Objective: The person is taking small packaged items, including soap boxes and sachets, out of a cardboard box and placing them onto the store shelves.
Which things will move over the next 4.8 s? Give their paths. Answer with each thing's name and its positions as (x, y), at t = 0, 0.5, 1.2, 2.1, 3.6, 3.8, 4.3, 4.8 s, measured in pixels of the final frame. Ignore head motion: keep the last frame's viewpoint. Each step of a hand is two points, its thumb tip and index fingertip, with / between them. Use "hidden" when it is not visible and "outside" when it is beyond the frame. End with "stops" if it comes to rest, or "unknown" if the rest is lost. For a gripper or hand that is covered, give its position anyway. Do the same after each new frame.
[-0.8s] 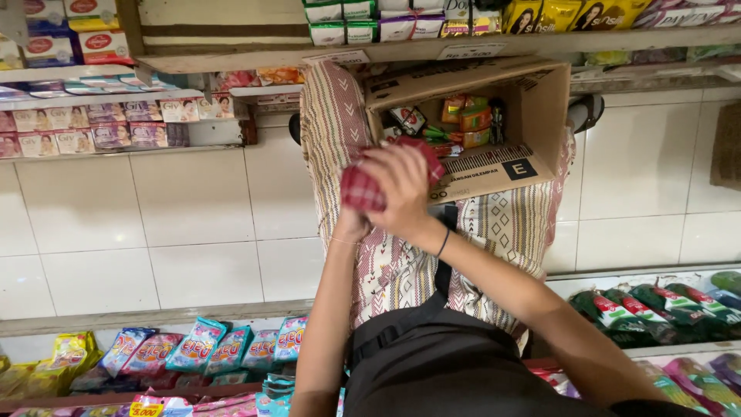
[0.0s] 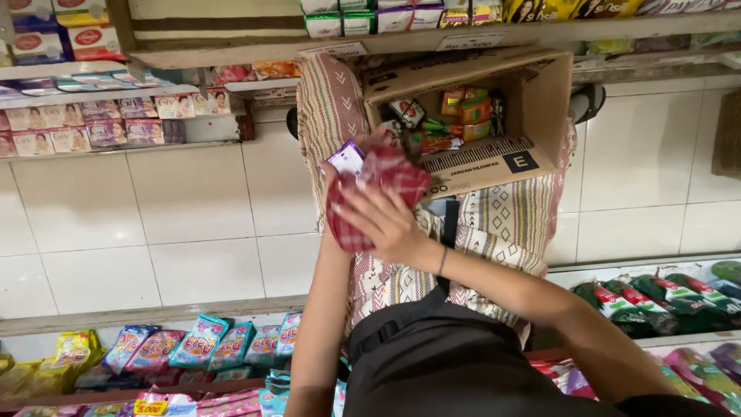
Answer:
red plaid cloth: (380, 191) (388, 174) (384, 181) (435, 143) (406, 173) (475, 109) outside outside
purple and white sachet bundle: (347, 161) (345, 160) (358, 165) (374, 179) (367, 161) (377, 168) (372, 171) (372, 173)
left hand: (329, 163)/(364, 138) (328, 164)/(360, 124) (345, 169)/(371, 128) (355, 178)/(376, 163) (353, 156)/(365, 131) (356, 157)/(368, 127) (339, 148)/(376, 120) (337, 153)/(385, 127)
right hand: (357, 228)/(347, 202) (368, 211)/(362, 166) (375, 184)/(386, 160) (425, 139)/(429, 124) (400, 198)/(398, 171) (464, 102)/(478, 82) outside outside

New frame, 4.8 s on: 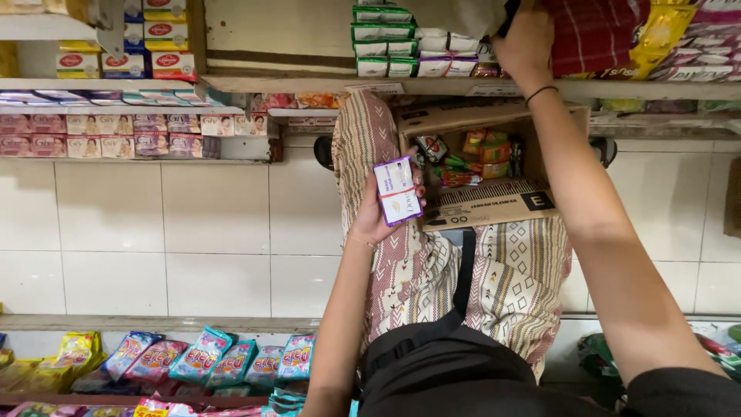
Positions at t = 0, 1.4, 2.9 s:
purple and white sachet bundle: (397, 191) (446, 64) (436, 55)
left hand: (368, 168)/(413, 151) (387, 169)/(410, 144) (386, 164)/(414, 144)
right hand: (499, 35)/(520, 6) (448, 71)/(443, 47) (442, 51)/(445, 24)

